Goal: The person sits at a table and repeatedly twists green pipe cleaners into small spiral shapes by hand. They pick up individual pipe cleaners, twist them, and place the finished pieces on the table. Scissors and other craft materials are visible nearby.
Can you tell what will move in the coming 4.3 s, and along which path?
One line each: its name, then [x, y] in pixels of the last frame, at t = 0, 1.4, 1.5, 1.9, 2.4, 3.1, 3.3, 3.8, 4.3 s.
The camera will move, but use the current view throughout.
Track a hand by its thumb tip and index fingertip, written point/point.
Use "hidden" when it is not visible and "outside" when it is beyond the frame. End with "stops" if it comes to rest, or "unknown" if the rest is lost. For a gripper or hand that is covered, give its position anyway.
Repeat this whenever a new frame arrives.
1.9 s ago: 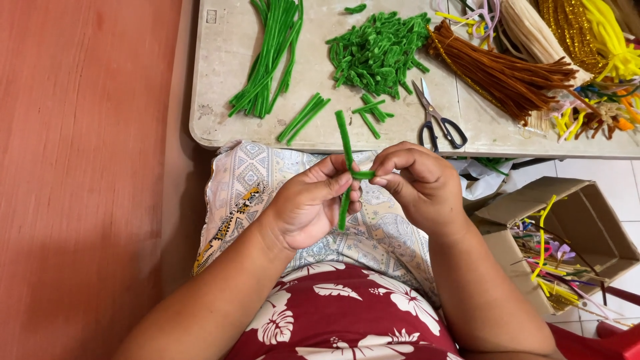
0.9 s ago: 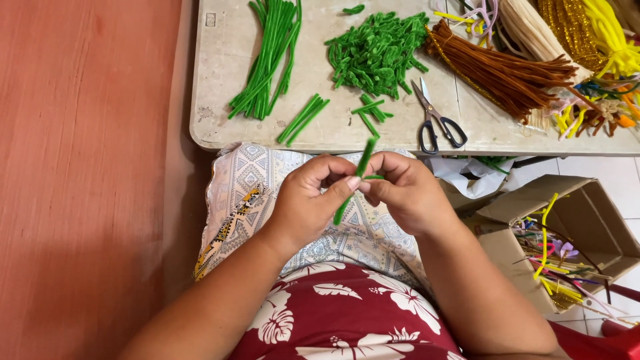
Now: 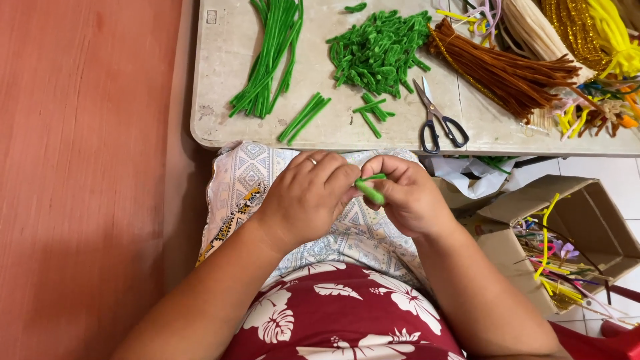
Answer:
twisted green pipe cleaner piece: [368, 188] [347, 186] [349, 177] [341, 178] [343, 178] [347, 201] [345, 188] stops
left hand: [361, 188]/[357, 171] [344, 177]/[344, 190] [352, 171]/[351, 179] [340, 175]/[333, 184] [338, 179]/[337, 182] [337, 204]/[337, 206] [335, 189]/[338, 189] [337, 185]/[336, 187] [338, 175]/[337, 177]
right hand: [365, 183]/[363, 177] [351, 189]/[353, 184] [352, 187]/[354, 181] [351, 188]/[353, 166] [355, 179]/[356, 176] [351, 183]/[353, 151] [360, 181]/[367, 166] [352, 190]/[353, 185] [352, 189]/[350, 185]

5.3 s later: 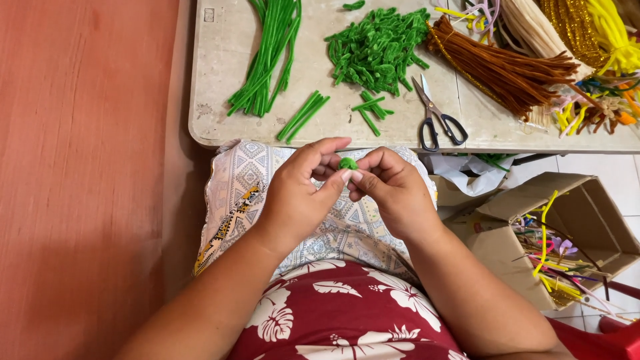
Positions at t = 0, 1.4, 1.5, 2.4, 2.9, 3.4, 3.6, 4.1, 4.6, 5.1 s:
twisted green pipe cleaner piece: [347, 165] [360, 173] [362, 173] [358, 176] [363, 160] [357, 157] [362, 159] [358, 161] stops
left hand: [344, 170]/[344, 141] [343, 183]/[346, 182] [344, 186]/[347, 184] [344, 189]/[346, 190] [358, 174]/[359, 172] [341, 167]/[345, 165] [345, 167]/[350, 164] [344, 169]/[342, 171] [350, 174]/[343, 176] [348, 170]/[344, 170]
right hand: [353, 172]/[355, 171] [353, 194]/[356, 161] [357, 185]/[357, 162] [363, 175]/[360, 168] [372, 166]/[373, 165] [379, 162]/[370, 151] [362, 171]/[363, 170] [356, 167]/[360, 169] [355, 169]/[365, 153] [357, 165]/[371, 163]

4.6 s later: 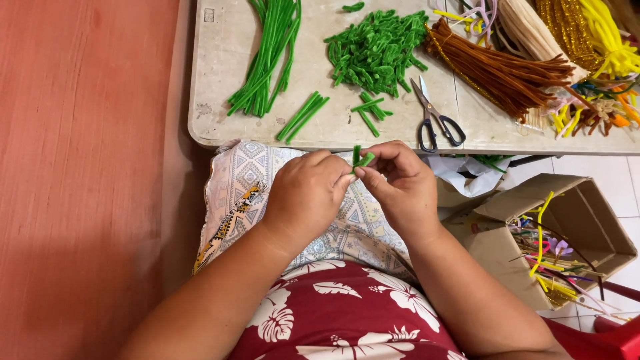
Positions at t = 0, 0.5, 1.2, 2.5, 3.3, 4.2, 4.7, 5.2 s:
twisted green pipe cleaner piece: [358, 161] [356, 162] [358, 170] [370, 194] [380, 191] [382, 207] [383, 191] [381, 192]
left hand: [351, 174]/[344, 176] [349, 170]/[344, 170] [347, 177]/[351, 175] [357, 191]/[361, 197] [367, 191]/[370, 202] [368, 199]/[372, 208] [368, 192]/[374, 186] [372, 193]/[369, 194]
right hand: [356, 169]/[366, 153] [357, 165]/[371, 163] [360, 173]/[379, 172] [369, 199]/[370, 193] [385, 189]/[384, 186] [383, 205]/[385, 212] [394, 177]/[383, 195] [388, 187]/[383, 186]

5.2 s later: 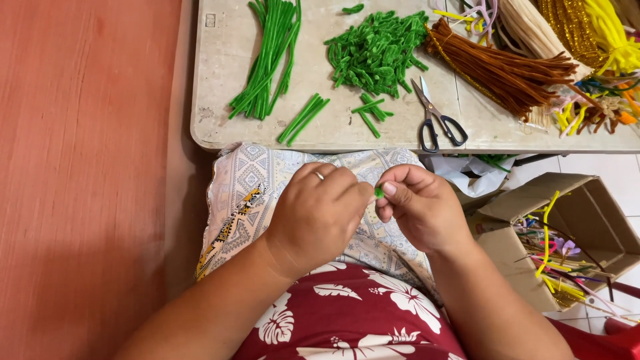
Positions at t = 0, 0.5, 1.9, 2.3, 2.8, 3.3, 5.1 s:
twisted green pipe cleaner piece: [378, 192] [373, 197] [363, 176] [357, 183] [364, 177] [348, 189] hidden
left hand: [367, 193]/[365, 195] [349, 198]/[351, 206] [359, 172]/[359, 161] [353, 166]/[349, 173] [365, 167]/[368, 164] [352, 165]/[353, 183] unknown
right hand: [386, 187]/[381, 186] [365, 204]/[370, 186] [370, 186]/[370, 182] [359, 197]/[364, 200] [363, 191]/[365, 194] [346, 196]/[356, 198] [373, 129]/[377, 122]

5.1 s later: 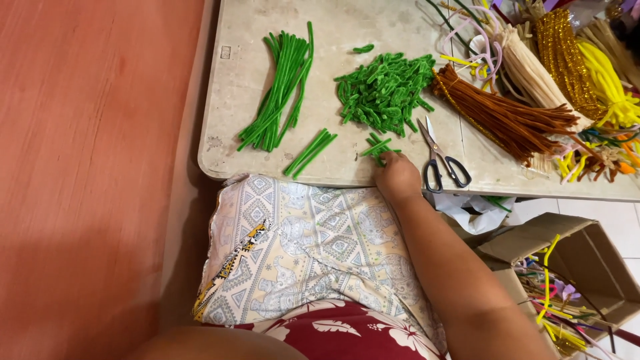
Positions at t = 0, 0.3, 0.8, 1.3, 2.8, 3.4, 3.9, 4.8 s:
medium green pipe cleaner: [305, 152] [305, 152] [300, 140] [291, 142] [263, 166] [289, 188] [321, 211] [358, 231]
short green pipe cleaner: hidden hidden [362, 185] [357, 182] hidden [352, 181] [376, 184] [347, 231]
medium green pipe cleaner: hidden hidden [308, 150] [308, 150] [317, 152] [326, 155] stops
small bunch of short green pipe cleaners: [379, 148] [370, 165] [367, 176] [365, 173] [354, 163] stops
right hand: [377, 167]/[381, 159] [386, 182]/[380, 171] [392, 180]/[387, 164] [366, 183]/[365, 175] [322, 188]/[323, 171] [345, 169]/[346, 168] [376, 183]/[385, 165] [358, 234]/[363, 211]

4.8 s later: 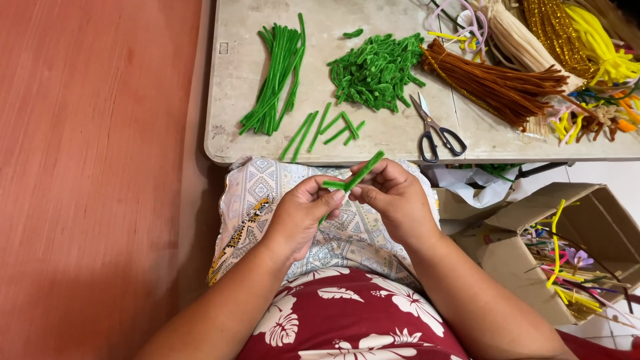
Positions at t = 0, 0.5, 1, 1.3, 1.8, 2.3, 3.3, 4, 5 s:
medium green pipe cleaner: [349, 186] [346, 187] [342, 182] [341, 181] [344, 179] [351, 189] [336, 181] [344, 181] [344, 177]
left hand: [343, 192]/[342, 182] [342, 192]/[342, 192] [339, 189]/[338, 183] [336, 185]/[337, 178] [337, 181]/[340, 180] [345, 189]/[346, 194] [334, 187]/[329, 190] [338, 187]/[337, 188] [341, 188]/[340, 189]
right hand: [350, 191]/[353, 169] [347, 196]/[355, 167] [348, 194]/[347, 191] [353, 185]/[346, 187] [352, 193]/[350, 188] [351, 187]/[353, 182] [351, 203]/[346, 176] [353, 193]/[349, 197] [353, 192]/[346, 198]

